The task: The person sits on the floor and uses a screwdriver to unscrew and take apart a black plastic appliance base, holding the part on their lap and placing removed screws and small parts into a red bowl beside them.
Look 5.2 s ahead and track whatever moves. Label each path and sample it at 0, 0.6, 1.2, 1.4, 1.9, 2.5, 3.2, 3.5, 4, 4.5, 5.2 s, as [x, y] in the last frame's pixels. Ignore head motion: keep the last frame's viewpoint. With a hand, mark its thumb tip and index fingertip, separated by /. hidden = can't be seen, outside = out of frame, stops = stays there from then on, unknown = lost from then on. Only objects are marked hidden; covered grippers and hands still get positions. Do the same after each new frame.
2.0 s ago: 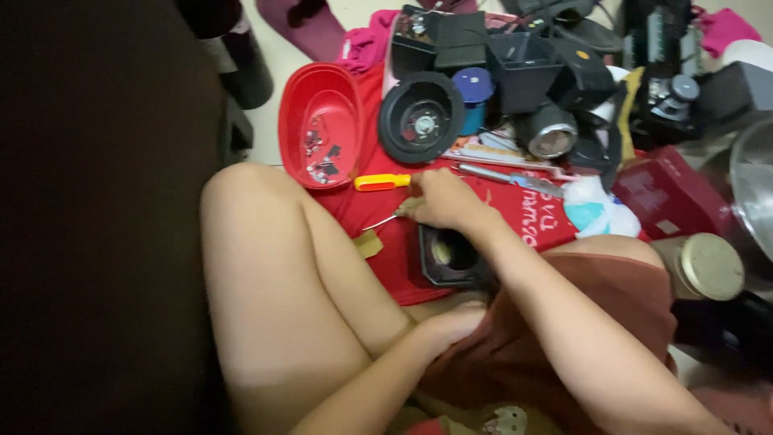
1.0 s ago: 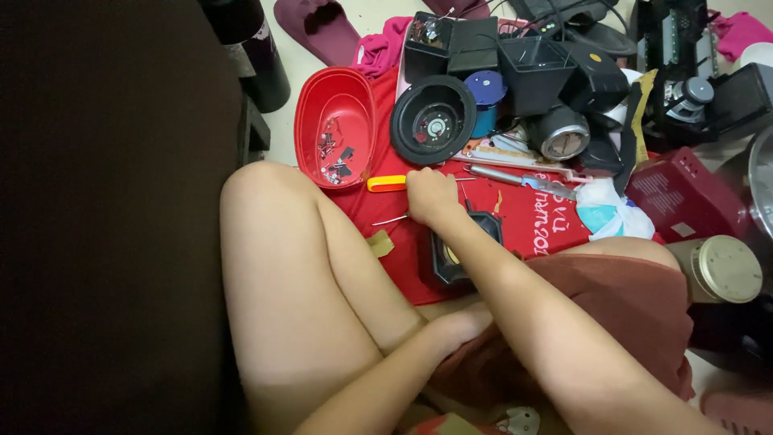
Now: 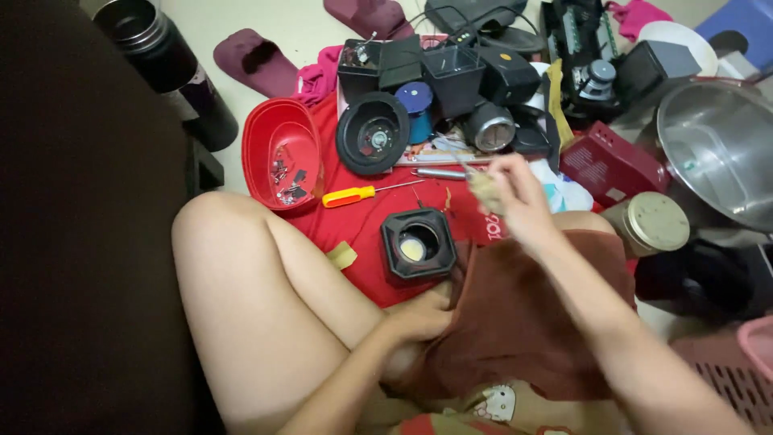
screwdriver with tan wrapped handle: [481, 184] [509, 205] [472, 229] [472, 234] [471, 232] [466, 226] [468, 235] [462, 231] [463, 224] [464, 229] [468, 235]
left hand: [462, 316]/[457, 315] [431, 207]/[425, 197] [436, 204]/[429, 217] stops
right hand: [491, 175]/[482, 171] [502, 191]/[520, 199] [462, 212]/[477, 226] [464, 215]/[476, 226] [468, 218]/[478, 226] [458, 217]/[472, 220] [468, 202]/[475, 214] [463, 201]/[469, 209] [464, 200]/[471, 208] [471, 207]/[470, 212] [475, 213]/[475, 217]

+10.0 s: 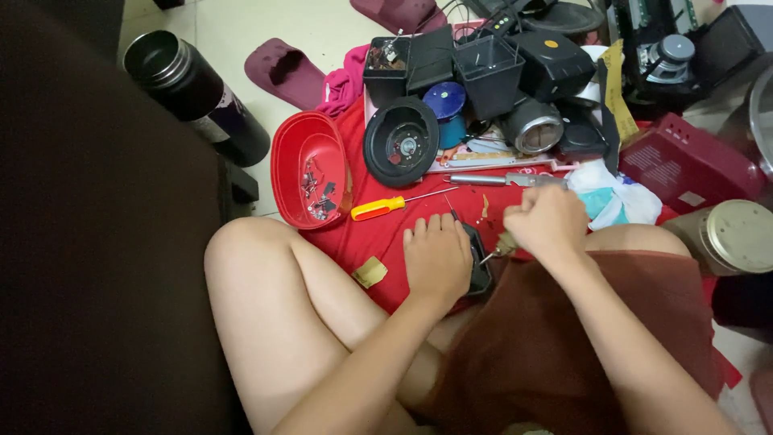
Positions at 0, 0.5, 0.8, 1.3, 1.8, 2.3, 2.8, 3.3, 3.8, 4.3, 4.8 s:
screwdriver with tan wrapped handle: [505, 244] [504, 248] [507, 229] [496, 251] [495, 247] [490, 243] stops
left hand: [459, 221]/[453, 234] [457, 220]/[452, 229] [457, 222]/[452, 231] [473, 233]/[451, 218] [475, 234]/[453, 217] [479, 231]/[452, 216] [478, 230]/[452, 216] [482, 231]/[454, 214] stops
right hand: [516, 219]/[522, 225] [516, 225]/[522, 232] [527, 212]/[528, 224] [507, 229]/[512, 259] [508, 223]/[510, 254] [501, 217]/[508, 246] stops

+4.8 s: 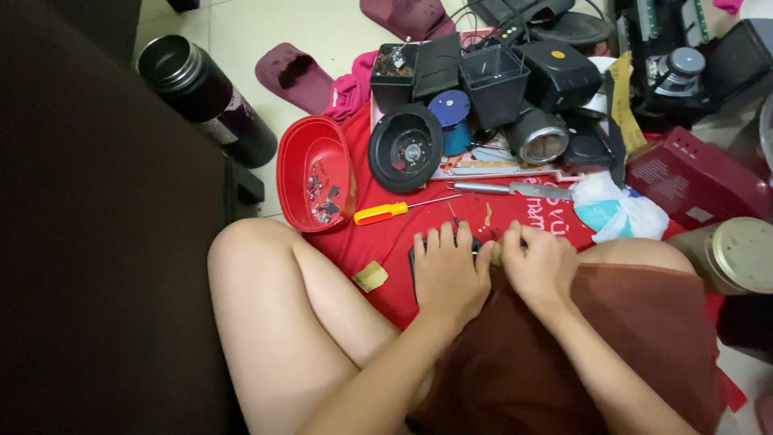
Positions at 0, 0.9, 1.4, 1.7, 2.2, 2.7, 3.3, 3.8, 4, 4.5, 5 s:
screwdriver with tan wrapped handle: [495, 254] [501, 251] [603, 242] [586, 272] [594, 272] [590, 268] [509, 249] [492, 247] [496, 244] stops
black square plastic appliance base: [448, 272] [451, 271] [450, 272] [449, 275] [456, 275] [457, 264] [449, 256] [450, 262] stops
left hand: [494, 243]/[464, 223] [492, 240]/[467, 223] [492, 244]/[464, 225] [506, 254]/[470, 223] [485, 291]/[440, 217] [477, 323]/[474, 221] [480, 304]/[467, 218] [478, 306]/[468, 219] [478, 305]/[472, 218] [478, 303]/[472, 219] [480, 308]/[466, 221]
right hand: [516, 229]/[517, 257] [520, 225]/[522, 259] [624, 227]/[614, 261] [629, 249]/[622, 280] [636, 250]/[627, 293] [594, 255]/[594, 272] [503, 236]/[517, 256] [496, 228]/[509, 247] [501, 221]/[509, 247] [496, 223]/[517, 239] [491, 223]/[514, 236]

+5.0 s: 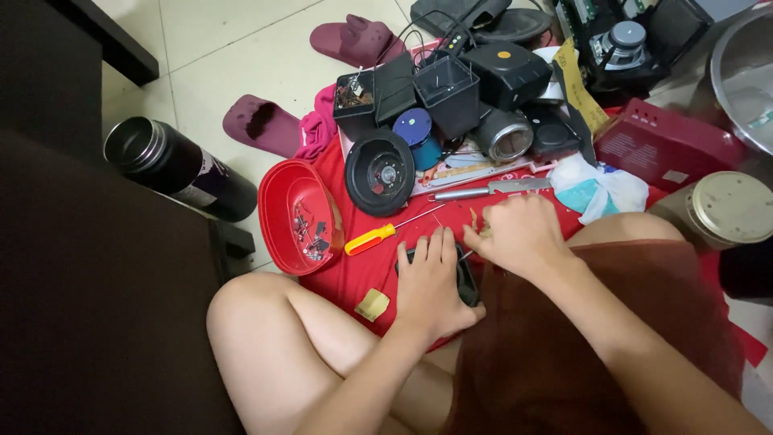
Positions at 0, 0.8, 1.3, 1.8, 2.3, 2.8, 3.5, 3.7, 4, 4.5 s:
screwdriver with tan wrapped handle: [481, 242] [485, 246] [491, 243] [487, 246] [487, 245] [496, 250] [694, 253] [681, 263] [666, 262] [530, 244]
black square plastic appliance base: [441, 277] [441, 274] [440, 274] [442, 275] [443, 273] [440, 275] [446, 271] [445, 276] [459, 289] [448, 277]
left hand: [479, 312]/[447, 231] [478, 310]/[448, 229] [479, 309]/[447, 230] [478, 309]/[448, 229] [478, 307]/[448, 229] [477, 311]/[450, 230] [503, 277]/[415, 233] [485, 294]/[404, 243] [480, 325]/[436, 232] [499, 300]/[446, 240]
right hand: [471, 228]/[497, 235] [479, 233]/[494, 236] [490, 227]/[503, 234] [482, 232]/[494, 238] [486, 229]/[500, 236] [495, 233]/[509, 245] [711, 227]/[693, 230] [712, 241]/[696, 241] [685, 240]/[669, 253] [527, 224]/[547, 248]

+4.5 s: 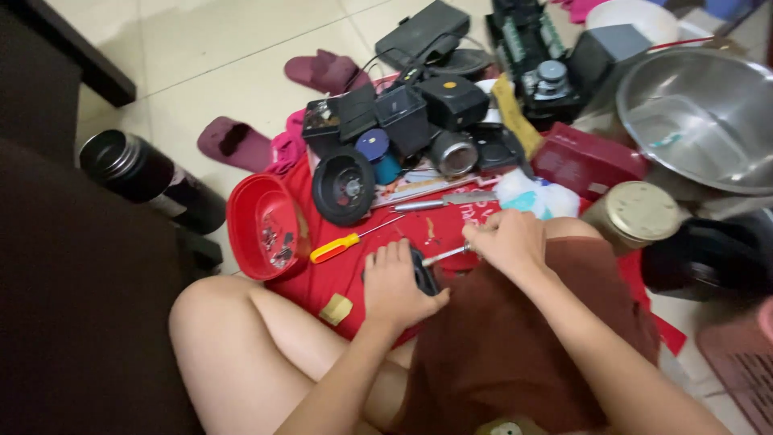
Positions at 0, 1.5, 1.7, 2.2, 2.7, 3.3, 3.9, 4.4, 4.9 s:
screwdriver with tan wrapped handle: [473, 244] [430, 256] [419, 249] [423, 262] [427, 266] [431, 246] [433, 253] [434, 246] [422, 244]
right hand: [471, 227]/[488, 248] [418, 229]/[449, 251] [416, 238]/[436, 244] [432, 265]/[448, 260] [429, 262]/[444, 255] [433, 243]/[439, 242] [431, 243]/[443, 241] [436, 240]/[448, 240] [415, 223]/[429, 223]

